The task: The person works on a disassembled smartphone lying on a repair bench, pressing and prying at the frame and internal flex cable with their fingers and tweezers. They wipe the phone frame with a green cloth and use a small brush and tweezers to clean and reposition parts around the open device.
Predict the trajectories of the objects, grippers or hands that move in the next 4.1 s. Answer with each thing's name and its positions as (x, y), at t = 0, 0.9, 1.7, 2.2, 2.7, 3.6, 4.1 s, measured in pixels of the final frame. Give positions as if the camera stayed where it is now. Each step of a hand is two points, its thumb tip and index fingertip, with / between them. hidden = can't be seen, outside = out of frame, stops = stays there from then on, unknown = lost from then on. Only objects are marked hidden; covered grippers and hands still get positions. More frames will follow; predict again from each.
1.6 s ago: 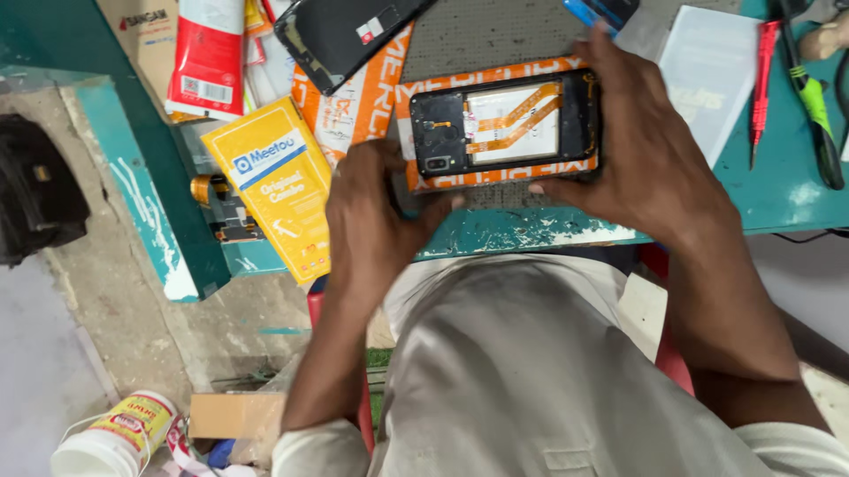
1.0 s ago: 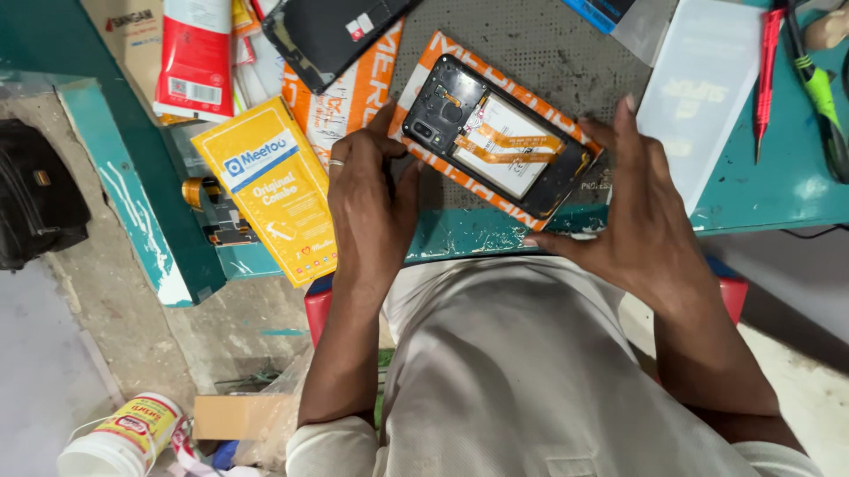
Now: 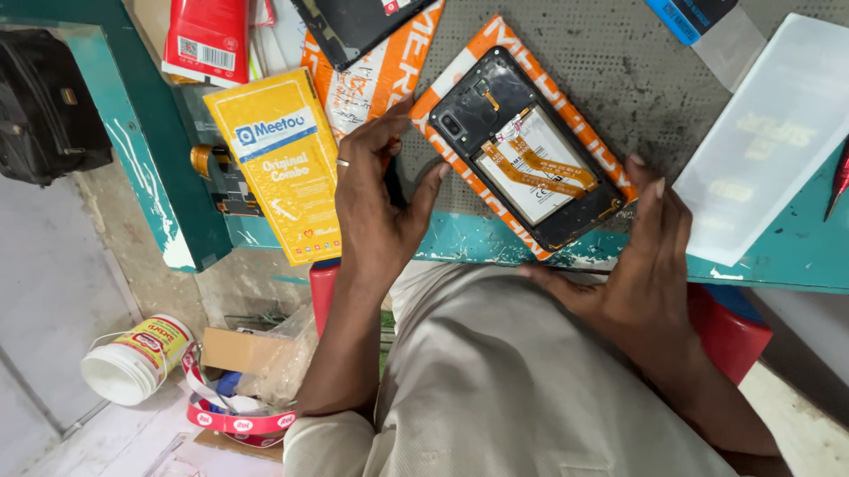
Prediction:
opened black smartphone: (525, 150) (583, 70) (522, 100) (539, 101) stops
orange and white flat box: (523, 140) (570, 76) (540, 106) (561, 109) (566, 111) (553, 125) (553, 125)
dark glue cleaner bottle: hidden hidden hidden hidden hidden (685, 99) (672, 71)
left hand: (442, 163)/(398, 121) (466, 142)/(437, 105) (518, 147)/(404, 31) (572, 203)/(485, 29) (535, 228)/(495, 9) (535, 231)/(501, 8) (531, 225)/(497, 5)
right hand: (529, 271)/(659, 184) (654, 145)/(790, 73) (543, 281)/(612, 200) (832, 81)/(824, 43) (815, 106)/(794, 82) (708, 111)/(661, 101) (713, 104)/(670, 75)

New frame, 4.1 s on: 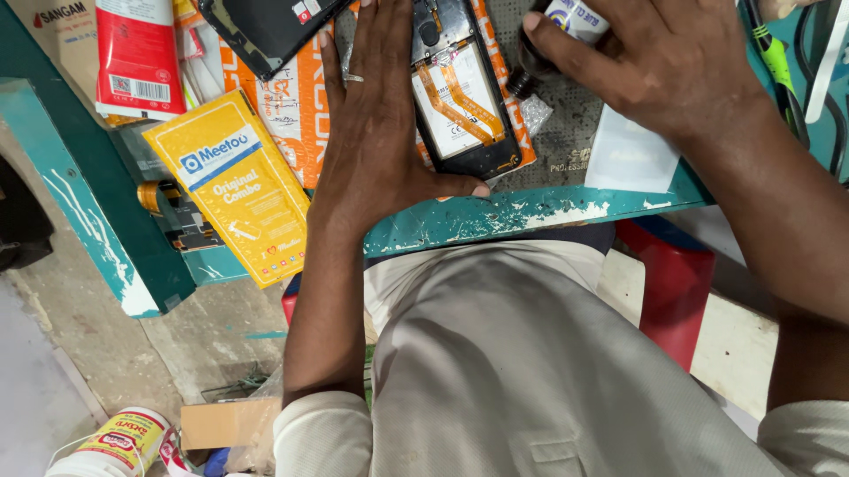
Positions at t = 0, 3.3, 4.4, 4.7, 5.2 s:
opened black smartphone: (455, 80) (446, 114) (444, 107) (442, 109) (436, 112)
left hand: (478, 197)/outside (488, 230)/(438, 93) (482, 211)/(480, 150) (480, 212)/(488, 154) (478, 211)/(484, 160)
right hand: (601, 54)/(558, 34) (844, 65)/outside (752, 83)/(765, 44) (606, 183)/(596, 144) (540, 208)/(516, 162)

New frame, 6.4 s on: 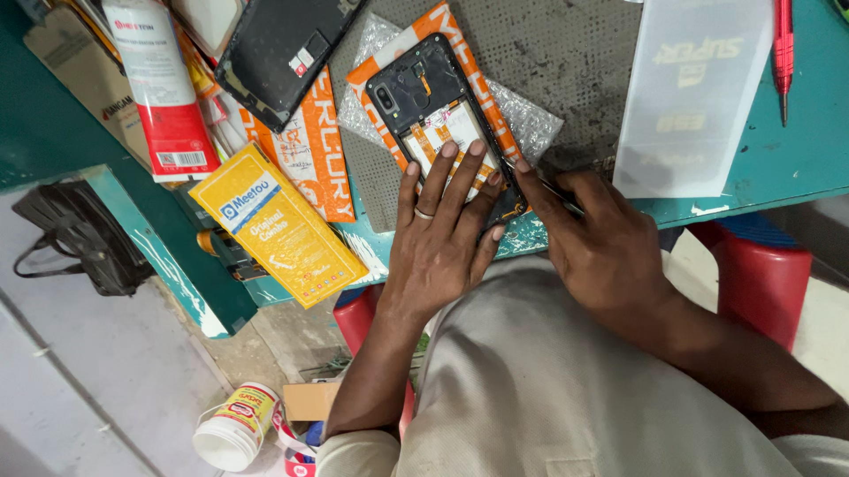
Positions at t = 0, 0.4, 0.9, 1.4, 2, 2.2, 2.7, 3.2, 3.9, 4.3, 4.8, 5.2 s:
opened black smartphone: (446, 135) (439, 140) (441, 138) (441, 142) (438, 148) (437, 150) (433, 149) (433, 150) (434, 147) (433, 148) (435, 146) (440, 141)
metal tweezers: (550, 189) (539, 185) (539, 199) (545, 205) (545, 218) (543, 217) (541, 217) (546, 223) (542, 217) (542, 222) (524, 167) (509, 125)
left hand: (500, 226)/(494, 177) (494, 227)/(487, 180) (495, 233)/(482, 165) (499, 236)/(494, 173) (498, 246)/(491, 183) (496, 246)/(490, 186) (496, 246)/(487, 187) (495, 244)/(487, 186) (494, 245)/(488, 185) (494, 244)/(488, 187) (497, 245)/(489, 182) (498, 239)/(492, 177)
right hand: (556, 220)/(520, 163) (540, 219)/(507, 156) (541, 234)/(512, 178) (544, 241)/(515, 173) (548, 250)/(523, 188) (548, 245)/(529, 192) (543, 255)/(522, 192) (544, 250)/(518, 191) (541, 255)/(521, 185) (543, 258)/(517, 188) (523, 205)/(492, 130) (505, 164)/(475, 89)

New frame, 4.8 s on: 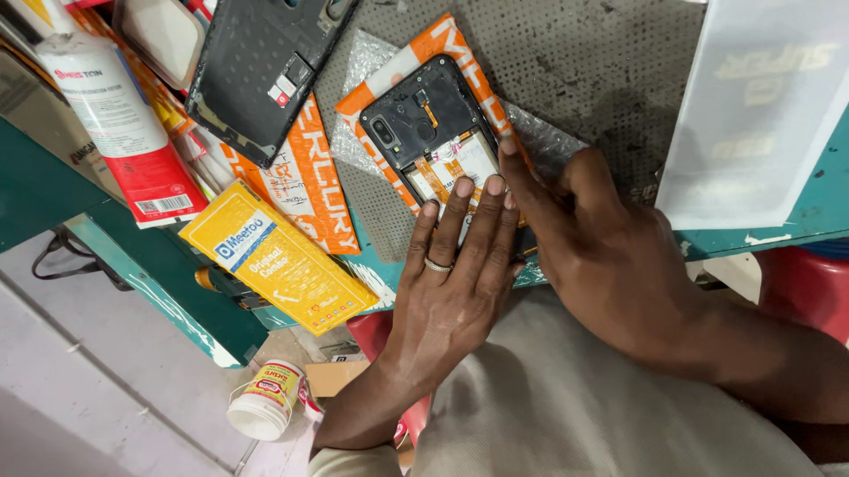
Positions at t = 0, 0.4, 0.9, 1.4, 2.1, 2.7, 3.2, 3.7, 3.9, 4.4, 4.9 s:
metal tweezers: (549, 187) (533, 144) (535, 135) (537, 123) (536, 132) (522, 114) (519, 106) (511, 93) (514, 91) (522, 97) (520, 104)
right hand: (548, 225)/(512, 148) (527, 184)/(491, 105) (517, 178)/(481, 97) (521, 170)/(488, 95) (517, 170)/(485, 95) (512, 165)/(475, 89) (513, 152)/(473, 79) (504, 140)/(465, 60) (507, 131)/(466, 68) (503, 134)/(468, 75) (505, 148)/(467, 74)

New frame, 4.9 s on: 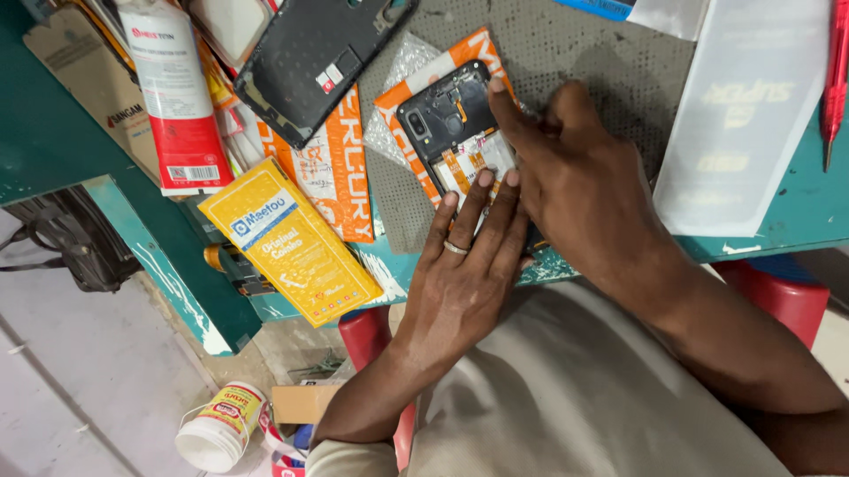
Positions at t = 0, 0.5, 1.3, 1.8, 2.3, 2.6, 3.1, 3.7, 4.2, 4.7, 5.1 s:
metal tweezers: (536, 119) (534, 111) (607, 238) (584, 244) (579, 246) (574, 245) (585, 242) (574, 241) (601, 221) (606, 220) (612, 221)
left hand: (525, 258)/(521, 197) (523, 258)/(521, 197) (517, 261)/(515, 202) (514, 260)/(517, 208) (510, 256)/(520, 222) (509, 255)/(519, 221) (506, 253)/(522, 219) (510, 252)/(520, 218) (510, 231)/(537, 199) (535, 223)/(534, 211) (528, 214)/(537, 194)
right hand: (518, 158)/(495, 88) (519, 145)/(489, 79) (590, 248)/(571, 206) (574, 277)/(548, 218) (577, 279)/(543, 223) (573, 278)/(540, 219) (575, 266)/(552, 217) (571, 269)/(538, 214) (582, 216)/(580, 188) (585, 214)/(587, 182) (588, 211)/(588, 180)

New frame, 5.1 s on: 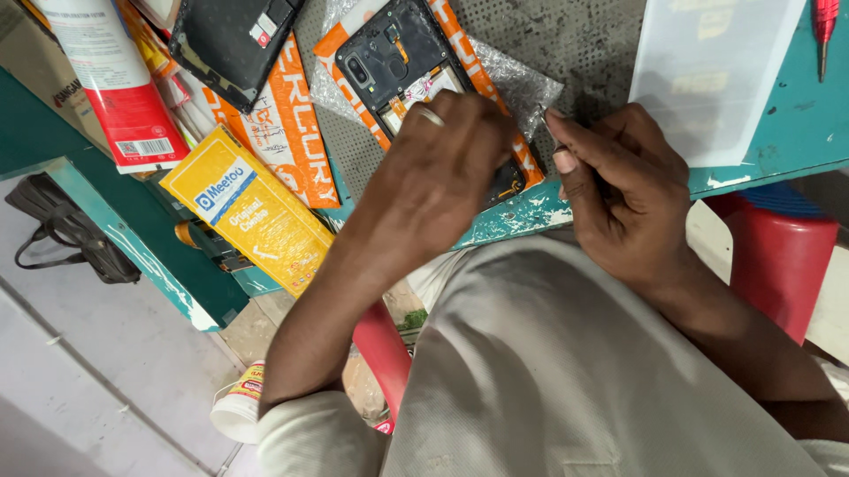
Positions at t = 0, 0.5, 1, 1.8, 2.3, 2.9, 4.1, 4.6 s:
metal tweezers: (584, 159) (579, 172) (579, 160) (578, 159) (574, 183) (507, 190) (611, 98) (567, 147)
left hand: (491, 158)/(498, 135) (445, 183)/(425, 182) (485, 168)/(502, 141) (496, 156)/(503, 128) (496, 215)/(464, 166) (499, 213)/(482, 164) (494, 209)/(478, 144) (490, 214)/(478, 144)
right hand: (559, 151)/(554, 115) (559, 165)/(551, 124) (566, 158)/(556, 120) (563, 161)/(556, 123) (539, 171)/(546, 156) (537, 185)/(531, 162) (568, 115)/(597, 47) (559, 172)/(521, 127)

